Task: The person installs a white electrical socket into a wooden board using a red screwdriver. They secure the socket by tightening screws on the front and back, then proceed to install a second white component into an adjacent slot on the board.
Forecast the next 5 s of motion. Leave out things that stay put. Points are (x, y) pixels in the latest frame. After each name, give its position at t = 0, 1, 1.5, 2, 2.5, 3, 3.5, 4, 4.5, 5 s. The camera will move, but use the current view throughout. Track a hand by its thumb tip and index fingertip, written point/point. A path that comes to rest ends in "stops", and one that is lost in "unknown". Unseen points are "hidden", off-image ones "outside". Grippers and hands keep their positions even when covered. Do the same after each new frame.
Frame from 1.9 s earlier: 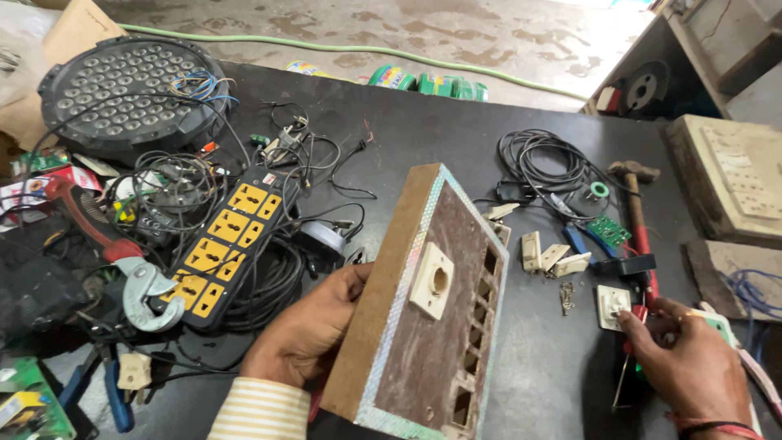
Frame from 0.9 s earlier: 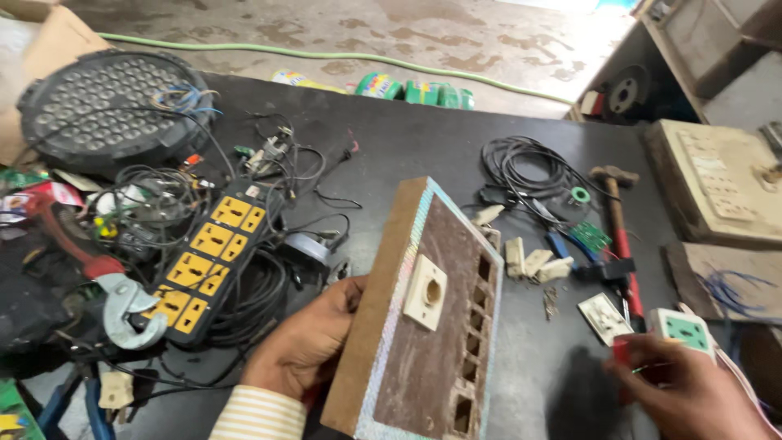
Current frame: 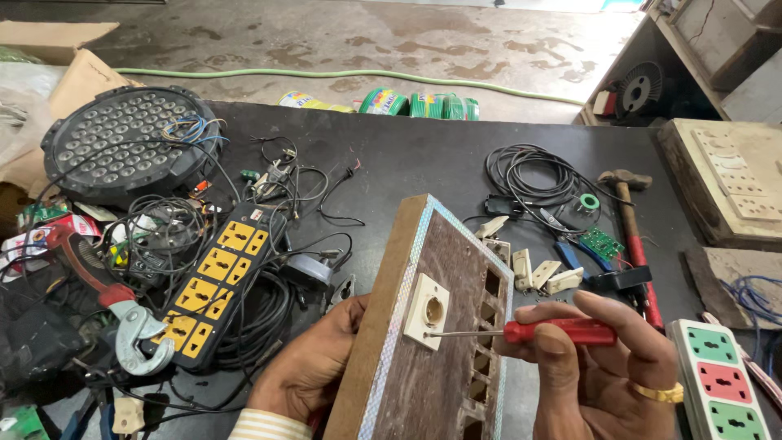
red-handled screwdriver: (525, 332) (514, 333) (502, 329) (494, 330) (499, 331) (496, 331) (496, 330) (498, 343) (496, 337) (509, 309)
right hand: (555, 323)/(594, 298) (553, 321)/(590, 296) (556, 321)/(575, 280) (567, 322)/(584, 277) (564, 309)/(589, 256) (548, 301)/(572, 254) (544, 318)/(581, 259) (546, 312)/(572, 262) (542, 318)/(573, 262) (592, 289)/(617, 251)

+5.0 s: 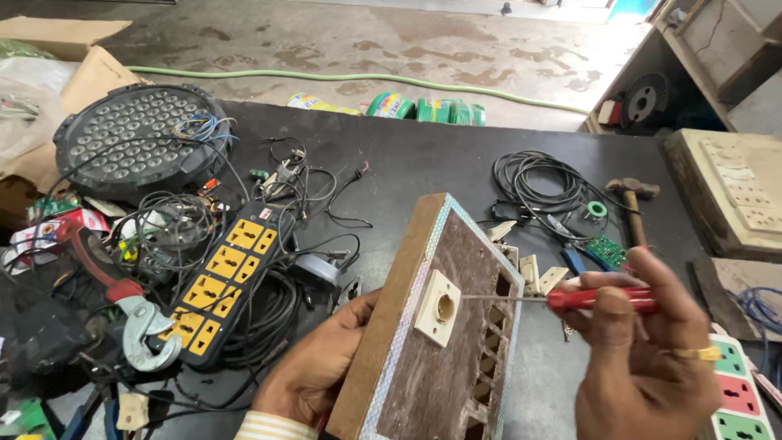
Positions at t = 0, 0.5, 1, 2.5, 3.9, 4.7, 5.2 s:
wooden switchboard box: (430, 330) (433, 340) (435, 349) stops
red-handled screwdriver: (562, 299) (549, 303) (544, 311) (533, 323) (527, 323) (521, 323) (518, 321)
left hand: (401, 325)/(411, 302) (415, 315)/(429, 304) (403, 321)/(403, 313) (413, 334)/(424, 324) (413, 332)/(419, 322) stops
right hand: (611, 292)/(635, 255) (586, 300)/(611, 258) (580, 301)/(612, 257) (571, 316)/(594, 267) (572, 308)/(594, 259) (571, 301)/(591, 259) (563, 307)/(582, 260)

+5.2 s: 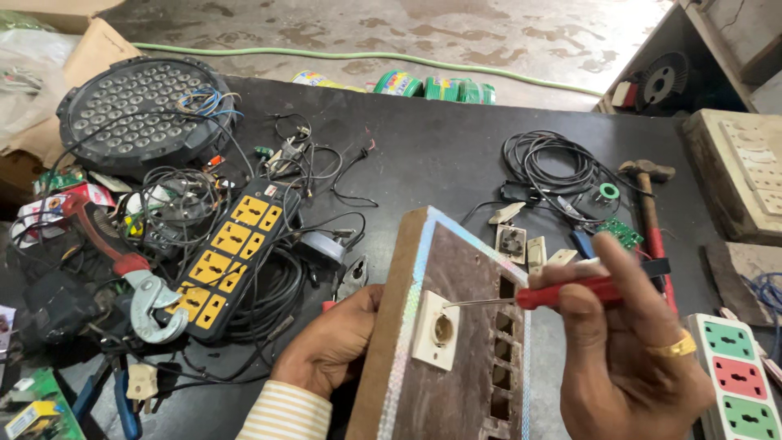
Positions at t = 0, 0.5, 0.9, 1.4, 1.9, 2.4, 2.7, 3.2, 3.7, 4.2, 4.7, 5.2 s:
wooden switchboard box: (442, 339) (439, 332) (437, 333) (466, 372) (462, 375) (502, 369) (501, 366) (488, 363) (486, 355) (486, 369) stops
red-handled screwdriver: (536, 297) (647, 262) (649, 332) (642, 346) (633, 367) (619, 396) stops
white five-pin socket: hidden (621, 311) (621, 311) (621, 311) (621, 311) (621, 311) (621, 311) (621, 311) (621, 311) (627, 294) (473, 352) (441, 352)
left hand: (417, 315)/(419, 305) (407, 284)/(422, 276) (401, 266)/(409, 281) (443, 300)/(465, 313) (414, 287)/(400, 297) (420, 300)/(385, 298) (406, 286)/(393, 272) (399, 281)/(389, 265) (419, 296)/(397, 278) (414, 293)/(398, 274) (412, 288)/(396, 277) (413, 269)/(406, 278)
right hand: (575, 291)/(595, 243) (721, 243)/(718, 212) (613, 319)/(613, 312) (528, 334)/(535, 292) (511, 334)/(521, 318) (558, 324)/(566, 328) (556, 326)/(579, 344) (565, 330)/(569, 336) (605, 330)/(631, 292) (632, 295)/(642, 290) (502, 326)/(478, 333) (453, 354)/(453, 323)

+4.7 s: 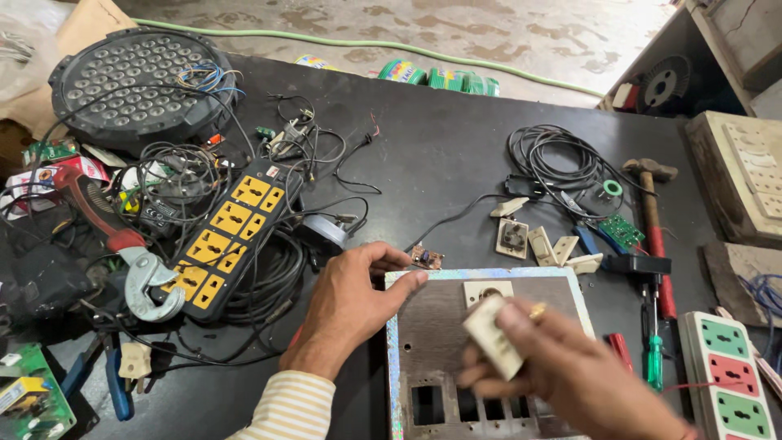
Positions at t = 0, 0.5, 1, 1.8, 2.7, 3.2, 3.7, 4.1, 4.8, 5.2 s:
red-handled screwdriver: (623, 357) (623, 357) (623, 357) (623, 357) (623, 357) (691, 255) (578, 260) (550, 270) (559, 267) (552, 265)
white five-pin socket: (496, 336) (463, 335) (463, 332) (539, 268) (474, 295) (475, 297) (474, 292) (469, 289) (458, 277) (458, 278)
left hand: (424, 276)/(406, 264) (427, 256)/(419, 265) (435, 243)/(430, 271) (441, 252)/(430, 271) (462, 310)/(468, 284) (464, 310)/(468, 285) (462, 305)/(465, 284) (460, 301)/(463, 280) (448, 287)/(453, 266) (447, 288)/(453, 268)
right hand: (513, 317)/(487, 324) (463, 343)/(462, 313) (492, 307)/(467, 306) (537, 289)/(542, 247) (613, 337)/(629, 324) (729, 238)/(703, 264) (606, 256)/(610, 240) (565, 281)/(576, 251) (593, 270)/(600, 246) (580, 271)/(587, 247)

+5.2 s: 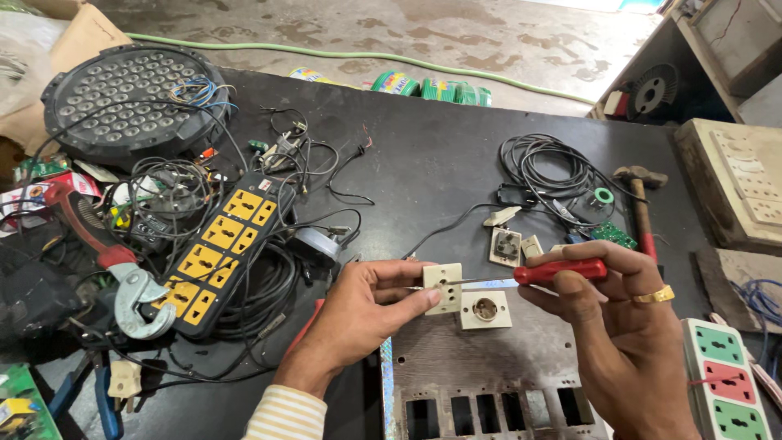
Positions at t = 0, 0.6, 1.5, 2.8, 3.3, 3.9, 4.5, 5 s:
red-handled screwdriver: (530, 276) (525, 278) (499, 296) (469, 402) (459, 399) (467, 392) (643, 325) (634, 369)
white five-pin socket: (442, 288) (446, 291) (460, 311) (429, 426) (416, 427) (418, 424) stops
left hand: (435, 297)/(442, 276) (437, 305)/(444, 275) (441, 326)/(448, 298) (400, 245)/(394, 263) (406, 261)/(396, 268) (422, 283)/(398, 280) (414, 286)/(393, 279) (414, 285)/(393, 281)
right hand: (567, 279)/(574, 255) (567, 280)/(567, 253) (472, 322)/(467, 304) outside/(444, 380) outside/(417, 386) outside/(439, 397) (614, 322)/(616, 312) (586, 314)/(589, 303)

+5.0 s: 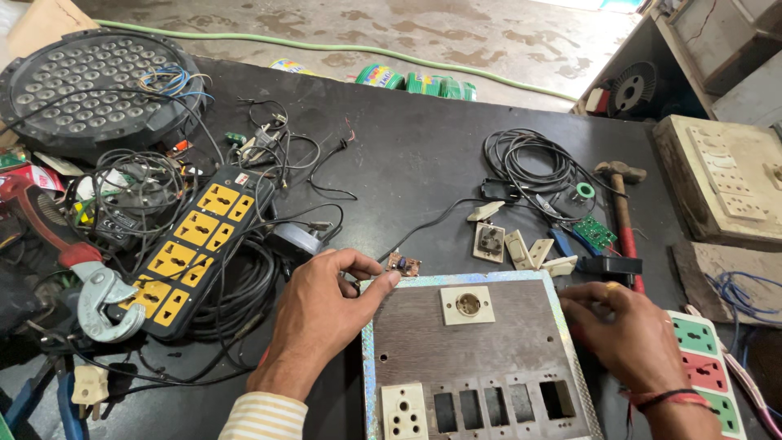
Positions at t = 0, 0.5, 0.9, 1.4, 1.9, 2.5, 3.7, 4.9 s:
red-handled screwdriver: (613, 361) (595, 374) stops
left hand: (397, 280)/(375, 276) (396, 280)/(375, 275) (401, 289)/(377, 275) (372, 409)/(395, 301) stops
right hand: (568, 307)/(571, 296) (567, 306)/(576, 298) (572, 289)/(570, 289) (449, 392)/(447, 390) (412, 397)/(410, 390) (406, 407)/(411, 398) (396, 397)/(397, 387) (396, 391)/(413, 383)

